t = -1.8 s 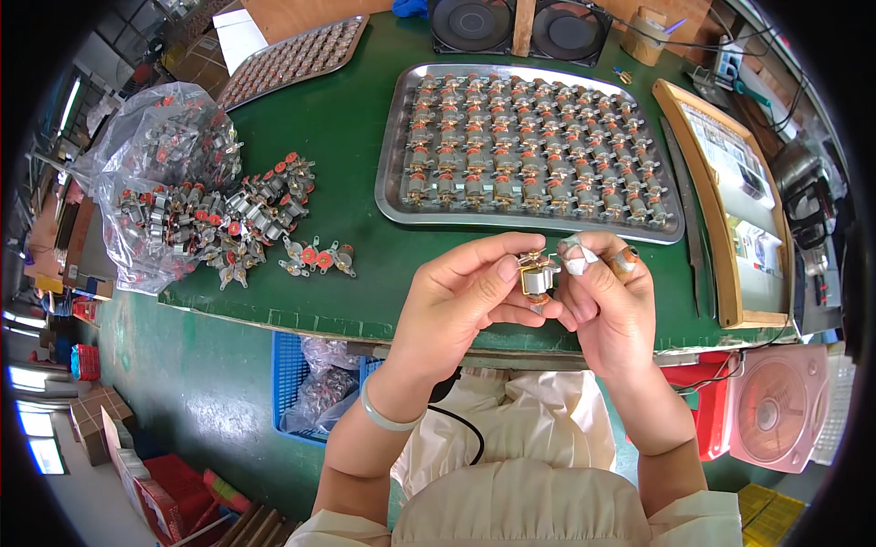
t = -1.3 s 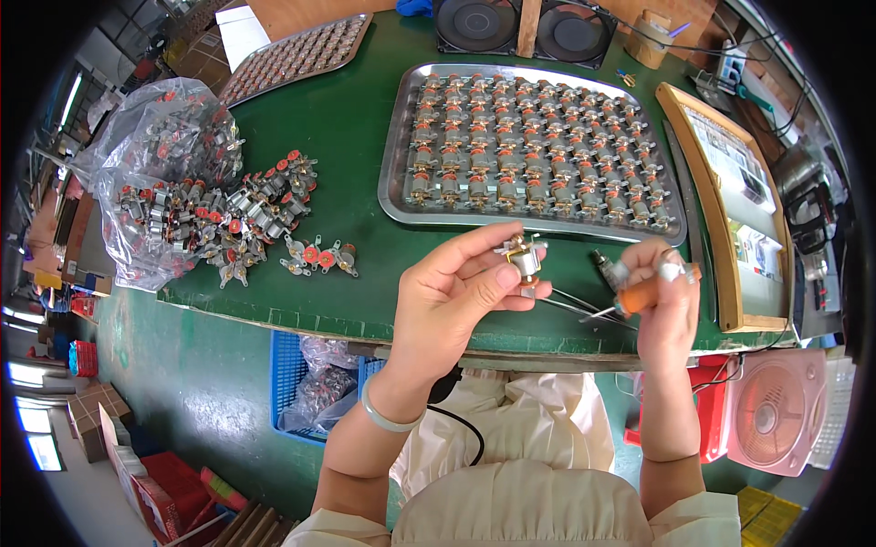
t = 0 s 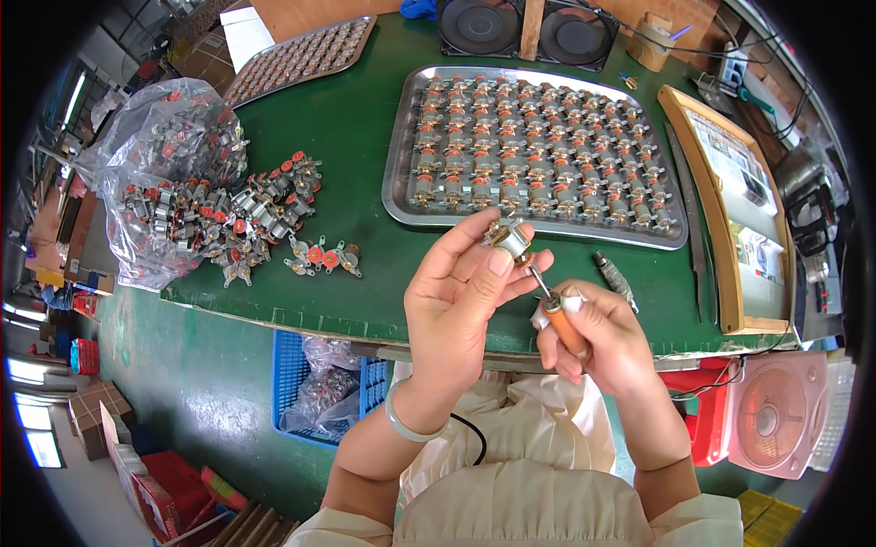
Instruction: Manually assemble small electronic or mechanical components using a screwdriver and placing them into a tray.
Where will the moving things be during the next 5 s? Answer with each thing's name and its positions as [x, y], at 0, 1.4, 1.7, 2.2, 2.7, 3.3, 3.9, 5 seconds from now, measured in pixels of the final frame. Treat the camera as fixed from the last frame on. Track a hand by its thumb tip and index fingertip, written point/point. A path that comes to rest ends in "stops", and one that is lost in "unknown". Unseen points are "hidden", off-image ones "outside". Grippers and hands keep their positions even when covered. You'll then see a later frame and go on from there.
small metal component with red cap: [511, 242] [530, 259] [536, 265] [508, 250] [522, 255] [528, 267] [519, 255] [359, 114]
orange-handled screwdriver: [563, 323] [596, 289] [601, 286] [607, 323] [600, 338] [620, 300] [576, 328] [371, 108]
metal tweezers: hidden hidden hidden [564, 288] [554, 283] [561, 317] [543, 298] [573, 313]
left hand: [497, 253]/[491, 208] [508, 266]/[504, 248] [508, 267]/[510, 243] [481, 254]/[491, 237] [510, 276]/[507, 251] [521, 294]/[505, 266] [511, 284]/[506, 230] [486, 271]/[480, 260]
right hand: [576, 288]/[544, 320] [543, 294]/[541, 270] [559, 288]/[545, 277] [588, 322]/[589, 291] [575, 315]/[574, 282] [579, 319]/[560, 319] [577, 323]/[573, 299] [380, 117]/[381, 112]

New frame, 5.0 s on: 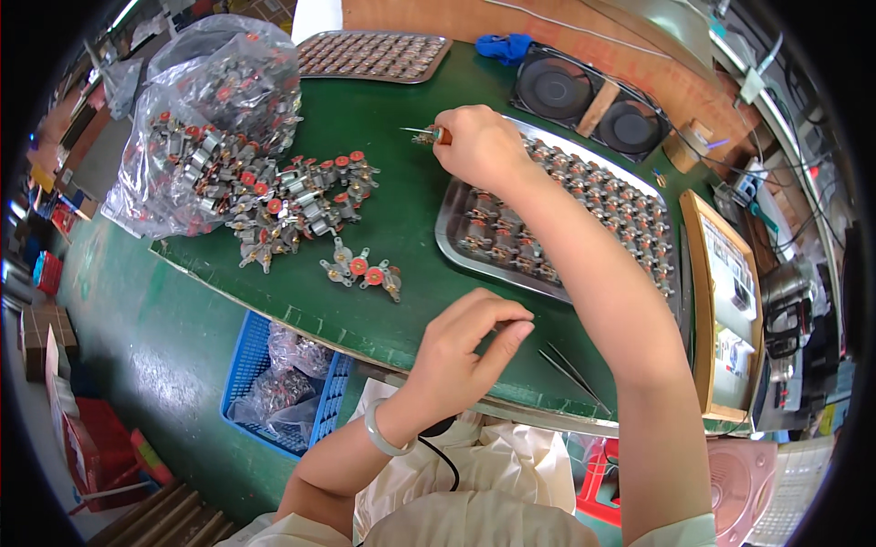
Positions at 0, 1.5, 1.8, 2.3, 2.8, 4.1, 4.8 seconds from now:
small metal component with red cap: [426, 137] [417, 157] [413, 158] [427, 176] [499, 299] stops
orange-handled screwdriver: [439, 135] [428, 147] [427, 144] [508, 170] [588, 316] [604, 378] [607, 353]
metal tweezers: [575, 376] [575, 376] [575, 376] [575, 376] [575, 376] [546, 330] [542, 334]
left hand: [521, 327]/[519, 316] [527, 336]/[528, 327] [523, 332]/[524, 323] [456, 299]/[432, 267] [506, 327]/[490, 299] [502, 317]/[500, 313] [504, 319]/[498, 307]
right hand: [445, 148]/[446, 142] [440, 158]/[426, 148] [434, 151]/[423, 135] [479, 183]/[471, 140] [537, 316]/[549, 271] [558, 364]/[565, 334] [557, 359]/[550, 350]

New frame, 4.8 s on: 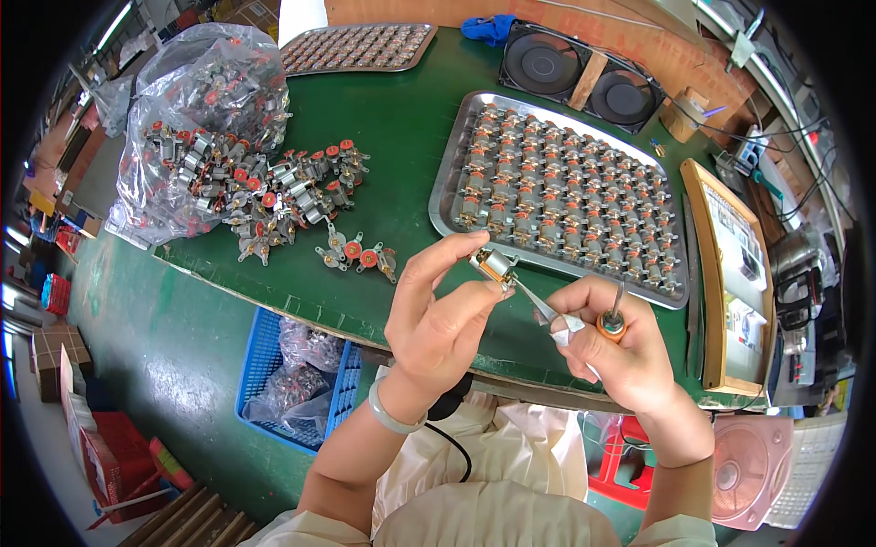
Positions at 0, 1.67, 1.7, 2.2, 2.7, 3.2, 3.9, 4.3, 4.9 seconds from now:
small metal component with red cap: [494, 265] [531, 278] [530, 277] [520, 282] [409, 133] [398, 126] stops
orange-handled screwdriver: [612, 323] [640, 300] [640, 300] [604, 313] [430, 126] [400, 113] [606, 339] [530, 319] [323, 139]
metal tweezers: [542, 306] [550, 326] [550, 326] [550, 326] [550, 326] [550, 326] [555, 310] [458, 294] [288, 157]
gray tape-wrapped tool: [542, 316] [585, 319] [587, 321] [583, 322] [579, 323] [579, 323] [582, 318] [495, 301] [387, 220]
left hand: [502, 293]/[493, 279] [526, 301]/[534, 288] [527, 300]/[533, 288] [518, 310]/[489, 263] [465, 275]/[400, 210] [477, 289]/[479, 274] [421, 284]/[418, 251] [333, 262]/[342, 249] [336, 263]/[340, 243]
right hand: [559, 332]/[552, 323] [603, 312]/[592, 332] [604, 313]/[593, 337] [574, 316]/[574, 283] [446, 146]/[444, 133] [419, 120]/[420, 114] [588, 352]/[602, 319] [510, 325]/[520, 302] [318, 161]/[347, 158]

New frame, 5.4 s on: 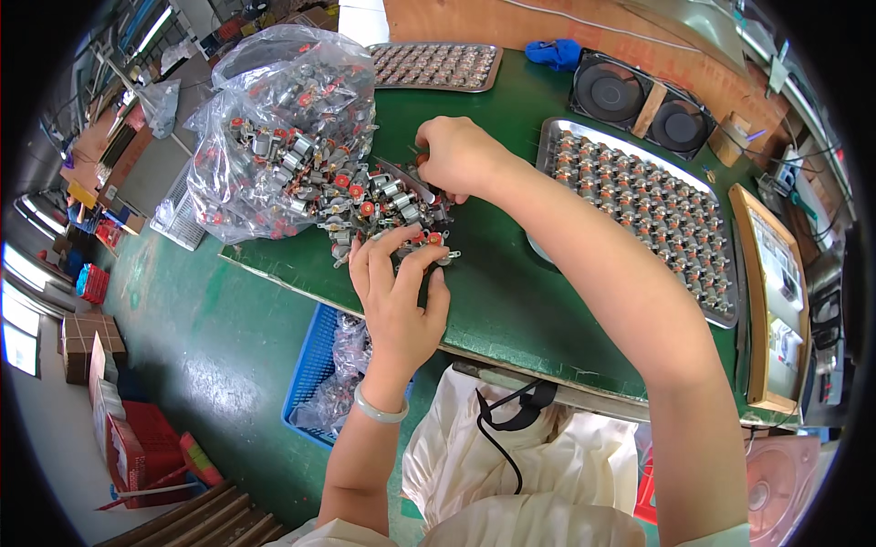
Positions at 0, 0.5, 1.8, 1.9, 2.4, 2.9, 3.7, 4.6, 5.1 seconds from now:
small metal component with red cap: [487, 147] [487, 147] [506, 205] [509, 205] [492, 138] [483, 146] [499, 143] stops
left hand: [431, 276]/[441, 252] [432, 276]/[441, 255] [516, 232]/[475, 201] [515, 232]/[476, 201] [530, 276]/[470, 221] [522, 294]/[513, 279] [502, 285]/[496, 271] [527, 95]/[488, 106] [532, 104]/[494, 133]
right hand: [429, 167]/[428, 155] [494, 133]/[487, 130] [547, 221]/[544, 214] [547, 222]/[545, 216] [515, 146]/[515, 145] [506, 142]/[505, 138] [732, 349]/[745, 341] [732, 250]/[725, 248] [722, 248]/[715, 248]

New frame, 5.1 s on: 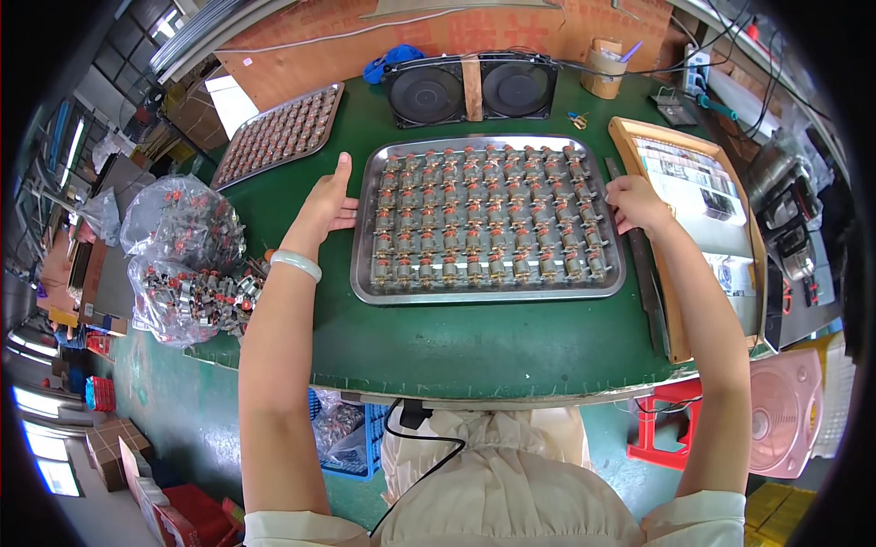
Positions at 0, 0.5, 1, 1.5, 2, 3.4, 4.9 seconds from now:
steel tray of components: [486, 216] [488, 219] [492, 264] stops
left hand: [347, 152]/[342, 180] [341, 146]/[341, 180] [333, 181]/[331, 207] [323, 239]/[311, 230] [358, 391]/[388, 395] [67, 451]/[64, 439] [358, 365]/[369, 334]
right hand: [610, 196]/[604, 198] [612, 203]/[604, 200] [628, 245]/[619, 238] [653, 240]/[646, 238] [733, 320]/[720, 301] [717, 280]/[699, 258] [577, 277]/[560, 254]

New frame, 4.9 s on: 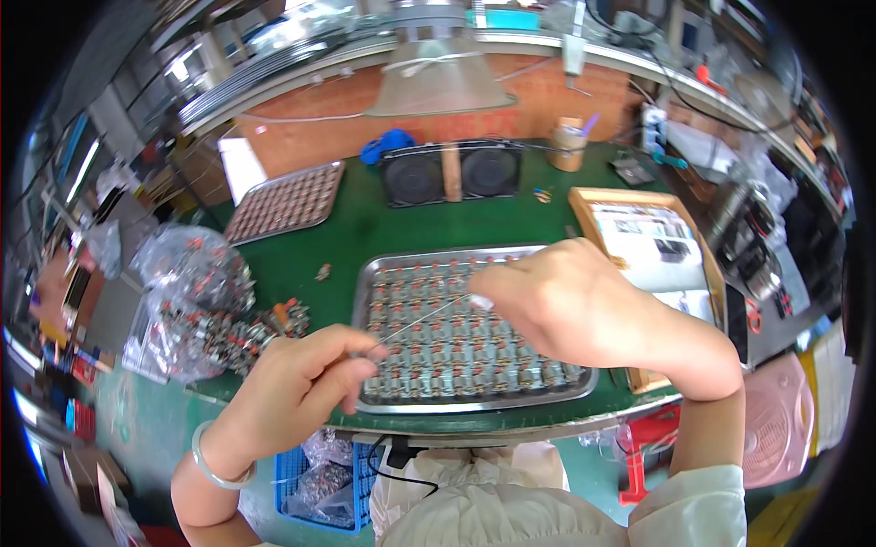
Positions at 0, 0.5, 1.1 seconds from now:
left hand: [368, 376]/[376, 356] [307, 377]/[320, 353] [285, 319]/[288, 298]
right hand: [522, 310]/[508, 294] [757, 311]/[749, 301] [791, 462]/[783, 465]

